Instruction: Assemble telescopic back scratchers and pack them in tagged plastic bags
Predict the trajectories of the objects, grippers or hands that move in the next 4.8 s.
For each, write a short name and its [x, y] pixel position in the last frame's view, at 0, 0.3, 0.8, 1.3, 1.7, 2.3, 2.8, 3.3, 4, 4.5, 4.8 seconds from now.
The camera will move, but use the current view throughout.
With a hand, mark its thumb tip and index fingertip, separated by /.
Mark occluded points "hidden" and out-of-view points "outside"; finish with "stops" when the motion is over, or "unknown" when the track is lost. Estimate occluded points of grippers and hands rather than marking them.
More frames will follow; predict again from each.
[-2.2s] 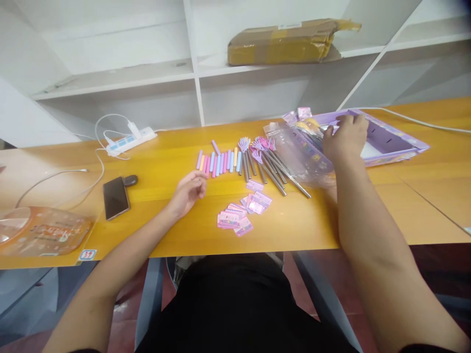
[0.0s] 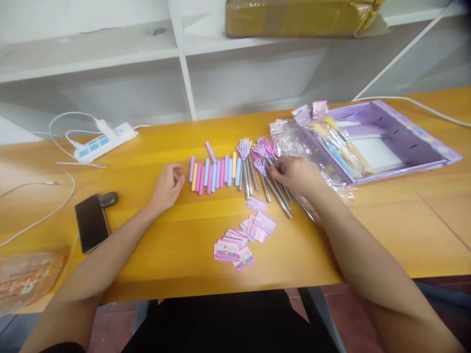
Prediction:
telescopic metal rod with purple claw: [288, 184] [289, 189] [295, 166] [293, 178] [274, 175] [260, 187] [257, 188] [256, 187] [257, 180] stops
purple handle grip: [191, 169] [191, 169] [191, 169] [187, 168] [181, 172] [196, 228] [190, 223] [189, 204] [192, 196] [194, 199] [193, 201]
left hand: [182, 176]/[182, 169] [182, 182]/[182, 175] [183, 175]/[186, 168] [188, 176]/[188, 176] [179, 179]/[181, 178] [190, 215]/[184, 219] [182, 218]/[184, 217] [182, 198]/[179, 209] [186, 198]/[183, 209] [190, 200]/[186, 209] [190, 202]/[186, 210]
right hand: [272, 169]/[278, 172] [278, 168]/[282, 170] [291, 148]/[295, 158] [298, 144]/[302, 162] [297, 152]/[286, 168] [283, 161]/[264, 180] [280, 163]/[267, 181] [279, 165]/[264, 180] [282, 162]/[270, 175] [279, 163]/[267, 176] [274, 167]/[258, 179]

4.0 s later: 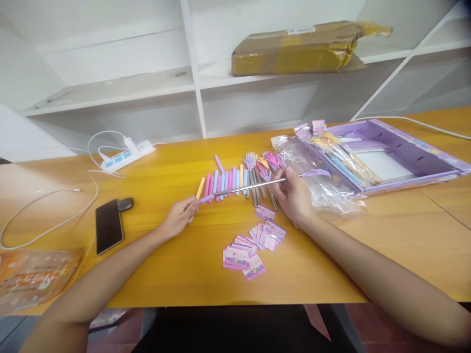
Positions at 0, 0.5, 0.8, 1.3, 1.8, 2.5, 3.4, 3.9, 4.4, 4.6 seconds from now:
telescopic metal rod with purple claw: [265, 183] [267, 184] [265, 185] [262, 194] [256, 193] [239, 212] [227, 177] [226, 181] [231, 147] [229, 146]
purple handle grip: [204, 200] [206, 204] [204, 205] [208, 207] [206, 205] [208, 217] [195, 180] [202, 182] [160, 157] [154, 156]
left hand: [199, 201]/[194, 213] [201, 204]/[197, 214] [201, 205]/[197, 215] [203, 207]/[199, 216] [202, 206]/[197, 215] [210, 217]/[201, 228] [205, 180]/[194, 190] [207, 183]/[203, 186] [162, 157]/[163, 162] [156, 155]/[157, 159]
right hand: [287, 166]/[277, 181] [284, 167]/[274, 180] [280, 170]/[266, 184] [282, 174]/[262, 183] [296, 168]/[285, 177] [255, 196]/[253, 202] [238, 183]/[238, 177] [231, 180]/[243, 179] [297, 140]/[305, 140] [299, 140]/[302, 141]

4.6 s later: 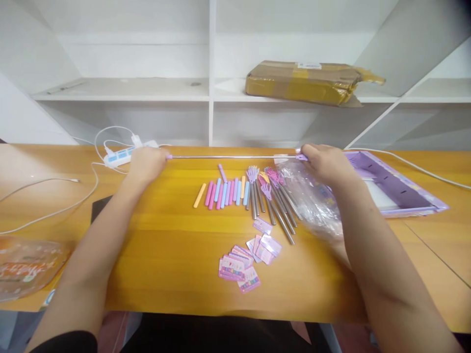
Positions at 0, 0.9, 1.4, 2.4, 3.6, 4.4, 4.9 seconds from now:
telescopic metal rod with purple claw: [237, 157] [248, 153] [231, 165] [232, 201] [238, 152] [256, 149] [240, 177]
purple handle grip: [166, 157] [153, 154] [179, 165] hidden [135, 154] [155, 149] [212, 181]
left hand: [165, 156]/[164, 160] [151, 154]/[150, 157] [178, 164]/[176, 168] [205, 195]/[206, 199] [135, 151]/[132, 161] [156, 150]/[155, 152] [210, 184]/[204, 186]
right hand: [302, 160]/[304, 162] [324, 153]/[324, 157] [269, 170]/[273, 172] [239, 204]/[242, 206] unknown

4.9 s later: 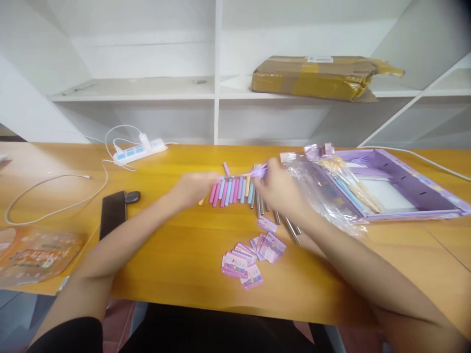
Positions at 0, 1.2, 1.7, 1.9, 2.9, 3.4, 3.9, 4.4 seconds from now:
telescopic metal rod with purple claw: [244, 176] [244, 164] [259, 146] [257, 147] [262, 146] [235, 183] [234, 189] [233, 189]
purple handle grip: [216, 179] [199, 170] [155, 156] [157, 156] [171, 158] [213, 187] [214, 194] [213, 193]
left hand: [214, 182]/[209, 184] [198, 171]/[192, 174] [163, 159]/[156, 164] [162, 159]/[157, 164] [177, 159]/[171, 162] [217, 190]/[209, 191] [216, 197]/[213, 189] [216, 197]/[211, 191]
right hand: [261, 177]/[266, 171] [289, 164]/[277, 165] [355, 145]/[345, 143] [350, 148]/[341, 149] [346, 144]/[341, 150] [256, 189]/[254, 185] [251, 192]/[250, 192] [251, 193]/[249, 193]

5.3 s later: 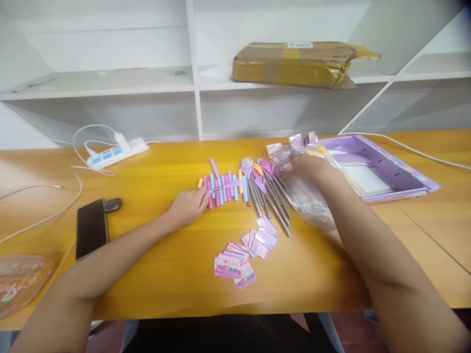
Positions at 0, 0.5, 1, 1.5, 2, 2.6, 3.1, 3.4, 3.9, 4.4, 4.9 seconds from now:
telescopic metal rod with purple claw: [224, 186] [215, 164] [230, 189] [235, 183] [256, 163] [223, 196] [226, 196] [213, 189] [207, 186] [179, 168] [181, 170]
purple handle grip: [206, 194] [198, 185] [220, 211] [224, 203] [262, 208] hidden hidden hidden [226, 195] [209, 185] [206, 194]
clear plastic bag: hidden [293, 165] [240, 158] [224, 170] [182, 167] [184, 171] [185, 167] [173, 164] [166, 159] [164, 157] [173, 162]
left hand: [207, 195]/[205, 197] [203, 186]/[203, 182] [226, 220]/[235, 212] [236, 226]/[234, 231] [194, 175]/[191, 186] [192, 175]/[191, 185] [208, 187]/[207, 186] [196, 177]/[193, 179] [209, 185]/[212, 195] [183, 164]/[182, 170] [186, 166]/[186, 172]
right hand: [285, 172]/[292, 164] [298, 158]/[295, 161] [247, 179]/[250, 182] [223, 196]/[222, 200] [254, 171]/[253, 179] [225, 202]/[215, 203] [224, 198]/[214, 177] [222, 195]/[216, 182] [221, 195]/[215, 181] [226, 202]/[213, 190] [221, 218]/[219, 208]

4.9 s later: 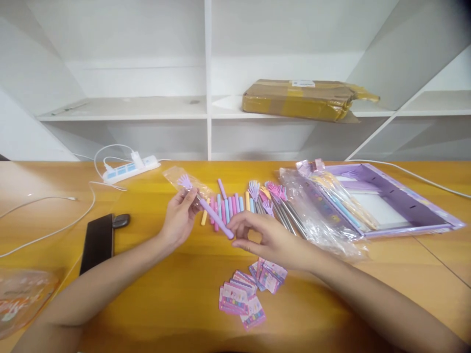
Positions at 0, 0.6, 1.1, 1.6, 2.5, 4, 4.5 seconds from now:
telescopic metal rod with purple claw: [194, 193] [187, 192] [190, 186] [203, 189] [203, 194] [208, 211] [207, 211]
purple handle grip: [217, 219] [214, 215] [207, 208] [216, 217] [218, 224] [207, 243] [206, 242]
clear plastic bag: [187, 184] [192, 195] [201, 202] [206, 201] [206, 203] [209, 217] [209, 221]
pink paper tag: [234, 298] [234, 298] [234, 298] [234, 298] [234, 298] [232, 288] [235, 267]
left hand: [199, 190]/[198, 194] [222, 214]/[220, 218] [221, 211]/[219, 208] [220, 209]/[217, 204] [232, 237]/[225, 225] [219, 254]/[213, 243] [218, 256]/[214, 244]
right hand: [232, 245]/[230, 234] [231, 228]/[235, 212] [231, 237]/[227, 218] [231, 233]/[231, 235] [227, 228]/[235, 229] [229, 304]/[234, 283] [231, 257]/[234, 257]

